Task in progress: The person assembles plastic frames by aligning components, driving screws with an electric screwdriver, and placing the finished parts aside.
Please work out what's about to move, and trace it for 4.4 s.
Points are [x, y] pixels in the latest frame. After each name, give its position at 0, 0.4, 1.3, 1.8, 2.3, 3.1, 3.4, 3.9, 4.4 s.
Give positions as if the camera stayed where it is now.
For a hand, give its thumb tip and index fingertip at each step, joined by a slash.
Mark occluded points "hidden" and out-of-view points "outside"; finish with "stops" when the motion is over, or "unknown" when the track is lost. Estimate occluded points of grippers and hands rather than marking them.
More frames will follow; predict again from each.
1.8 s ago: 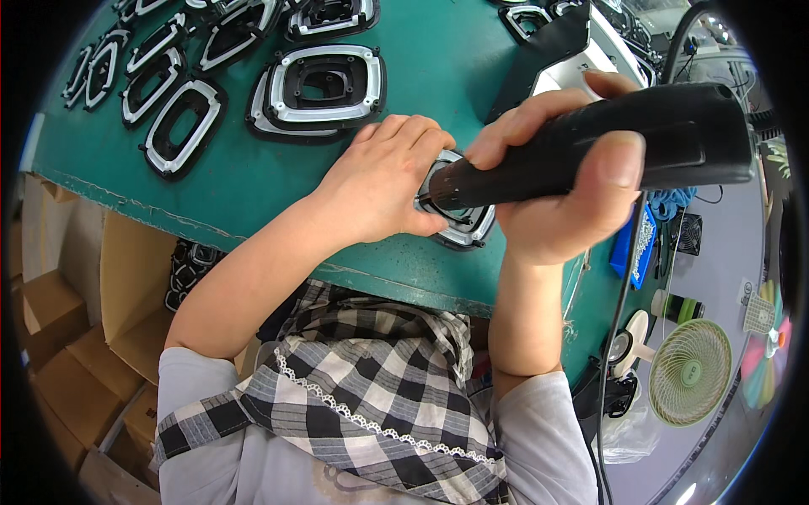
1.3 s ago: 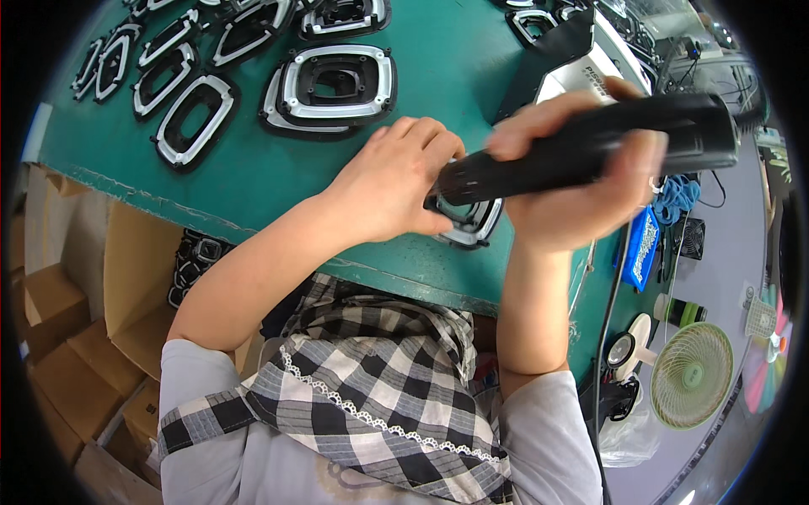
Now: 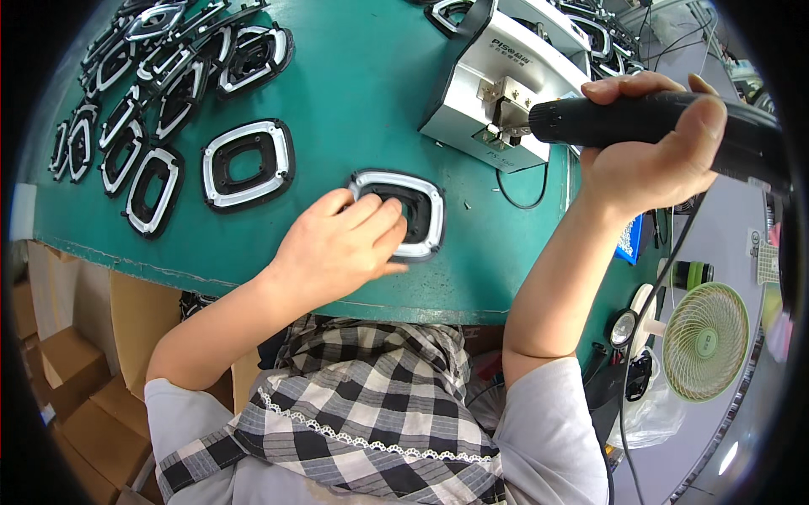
black electric screwdriver: [651, 126] [633, 143] [552, 220] [655, 140] [603, 151] [564, 147] [653, 135] [634, 123] [509, 84]
left hand: [388, 257]/[397, 226] [381, 239]/[384, 175] [391, 232]/[386, 169] [393, 248]/[396, 186] [389, 247]/[395, 183] [389, 246]/[392, 183] [388, 249]/[391, 177] [373, 242]/[371, 166] [382, 245]/[378, 166]
right hand: [713, 104]/[683, 68] [711, 138]/[656, 71] [549, 256]/[537, 127] [734, 139]/[693, 83] [676, 136]/[627, 75] [587, 121]/[552, 89] [733, 134]/[692, 82] [701, 94]/[668, 61] [519, 37]/[497, 10]

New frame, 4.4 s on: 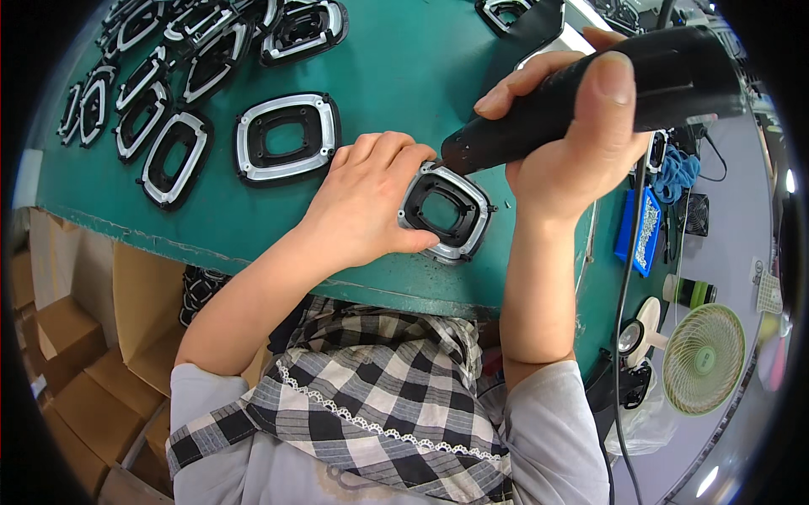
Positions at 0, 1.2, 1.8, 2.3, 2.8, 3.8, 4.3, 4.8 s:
black electric screwdriver: [588, 101] [668, 142] [637, 162] [547, 143] [598, 165] [684, 143] [630, 202] [608, 220]
black and silver plastic frame: [444, 212] [438, 209] [441, 209] [439, 219] [403, 219] hidden hidden hidden
black and silver plastic frame: [286, 138] [286, 138] [286, 138] [286, 138] [286, 138] [435, 191] stops
left hand: [420, 233]/[426, 154] [413, 236]/[422, 156] [414, 234]/[422, 153] [427, 226]/[423, 150] [369, 247]/[357, 180] [423, 225]/[424, 153] stops
right hand: [617, 68]/[577, 26] [743, 147]/[697, 81] [724, 163]/[659, 73] [515, 164]/[511, 63] [710, 179]/[656, 84] [734, 130]/[713, 99] [691, 215]/[649, 121] [608, 249]/[594, 137]

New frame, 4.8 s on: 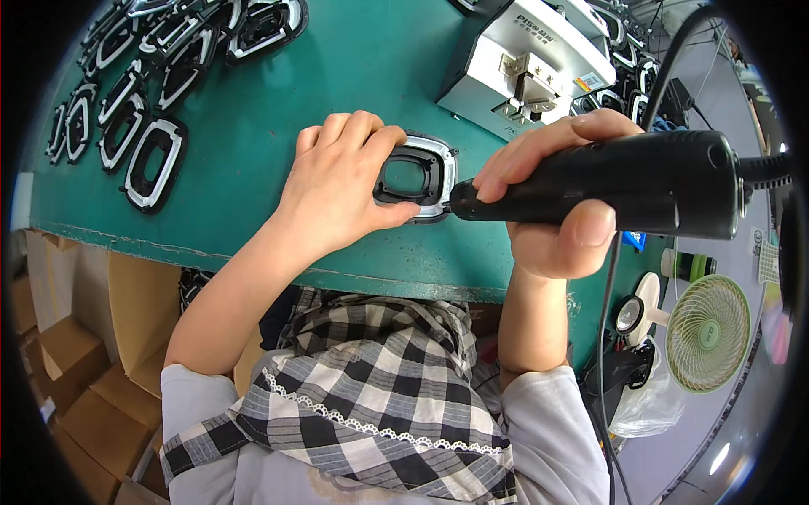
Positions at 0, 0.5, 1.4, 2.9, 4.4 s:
black electric screwdriver: [594, 183] [675, 144] [613, 122] [556, 51] [663, 102]
left hand: [399, 207]/[398, 140] [395, 211]/[396, 143] [398, 213]/[399, 144] [393, 215]/[383, 133] [390, 216]/[380, 131]
right hand: [596, 211]/[572, 99] [752, 162]/[706, 88] [636, 101]/[608, 57] outside [729, 95]/[684, 50]

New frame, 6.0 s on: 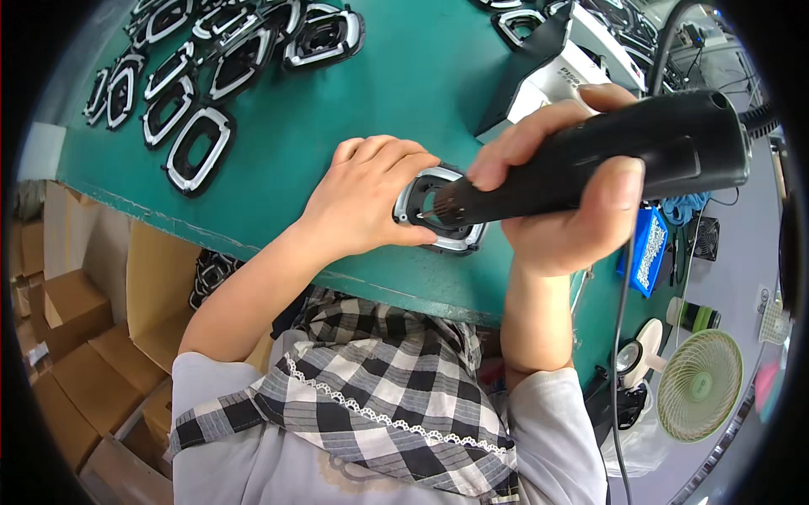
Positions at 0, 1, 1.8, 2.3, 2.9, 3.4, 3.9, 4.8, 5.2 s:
black electric screwdriver: [590, 160] [508, 166] [643, 178] [709, 196] [732, 145] [707, 203] [648, 221] [638, 200] [632, 184]
black and silver plastic frame: [440, 210] [439, 227] [452, 199] [445, 201] [443, 205] [442, 208] [438, 206] [316, 235] [270, 252]
left hand: [420, 235]/[428, 157] [450, 243]/[438, 148] [440, 244]/[441, 141] [432, 212]/[415, 162] [424, 207]/[412, 179] [429, 138]/[418, 121] [411, 235]/[414, 147] [271, 245]/[273, 267] [233, 257]/[235, 282]
right hand: [627, 170]/[577, 76] [408, 323]/[410, 129] [730, 194]/[683, 109] [761, 216]/[740, 158] unknown

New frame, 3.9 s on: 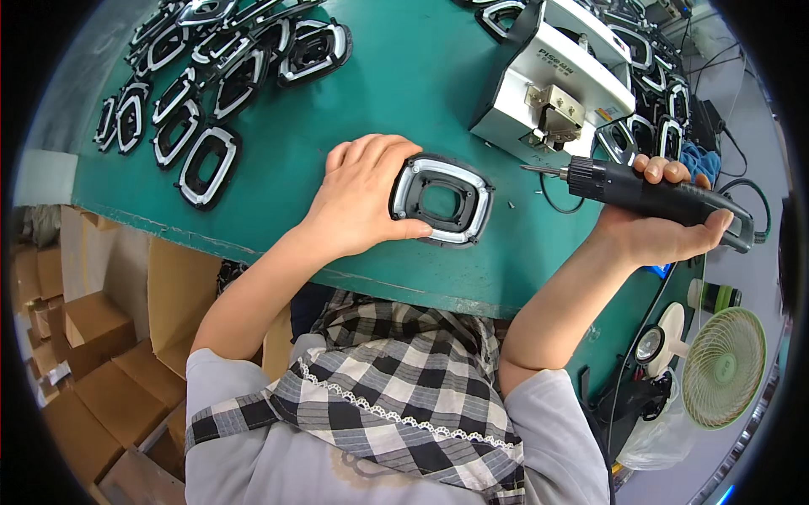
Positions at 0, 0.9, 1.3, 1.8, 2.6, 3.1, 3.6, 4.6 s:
black electric screwdriver: [654, 197] [641, 176] [634, 161] [635, 167] [630, 177] [638, 186] [710, 174] [636, 226]
black and silver plastic frame: [441, 201] [318, 231] [278, 250] [268, 270] hidden hidden hidden hidden
black and silver plastic frame: [225, 48] hidden hidden hidden [232, 49] [427, 187] [443, 200] [455, 196]
left hand: [419, 232]/[415, 147] [282, 245]/[284, 265] [248, 259]/[250, 281] [242, 262]/[226, 276] [219, 77]/[219, 51] [439, 222]/[467, 191] [434, 221]/[441, 166] [440, 223]/[444, 163]
right hand: [729, 226]/[699, 175] [713, 191]/[681, 150] [703, 166]/[671, 132] [703, 176]/[672, 137] [699, 180]/[668, 142] [702, 193]/[669, 141] [752, 170]/[730, 118] [674, 242]/[647, 158]

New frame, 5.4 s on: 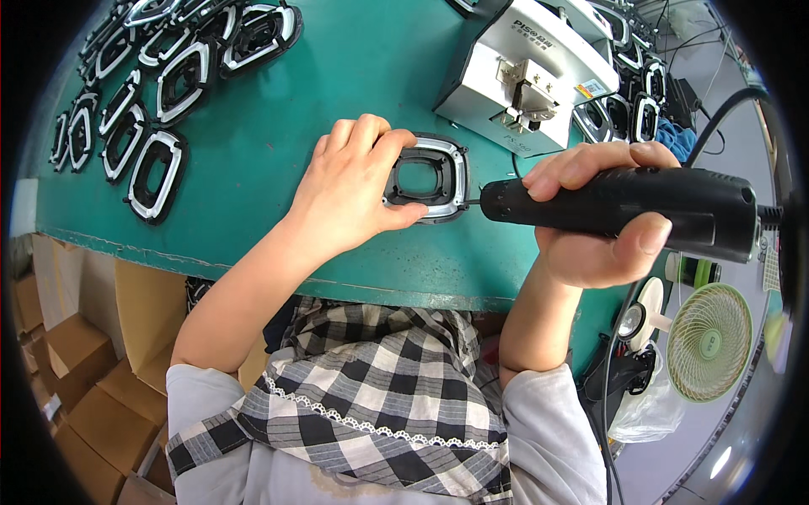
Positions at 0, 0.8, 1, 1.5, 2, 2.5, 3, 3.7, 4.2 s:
black electric screwdriver: [616, 207] [620, 218] [616, 218] [606, 199] [608, 197] [596, 189] [647, 167] [585, 151] [496, 131]
black and silver plastic frame: [421, 178] [423, 178] [421, 175] [421, 175] [418, 177] [414, 180] [414, 183] [413, 189] [408, 197]
left hand: [407, 207]/[406, 142] [446, 230]/[451, 184] [441, 229]/[437, 207] [437, 239]/[433, 189] unknown
right hand: [670, 231]/[632, 125] [714, 266]/[688, 160] [710, 266]/[685, 166] [699, 235]/[651, 128] [656, 205]/[622, 120] [627, 197]/[599, 116] [720, 174]/[669, 98] [690, 155]/[583, 46] [401, 223]/[430, 69]

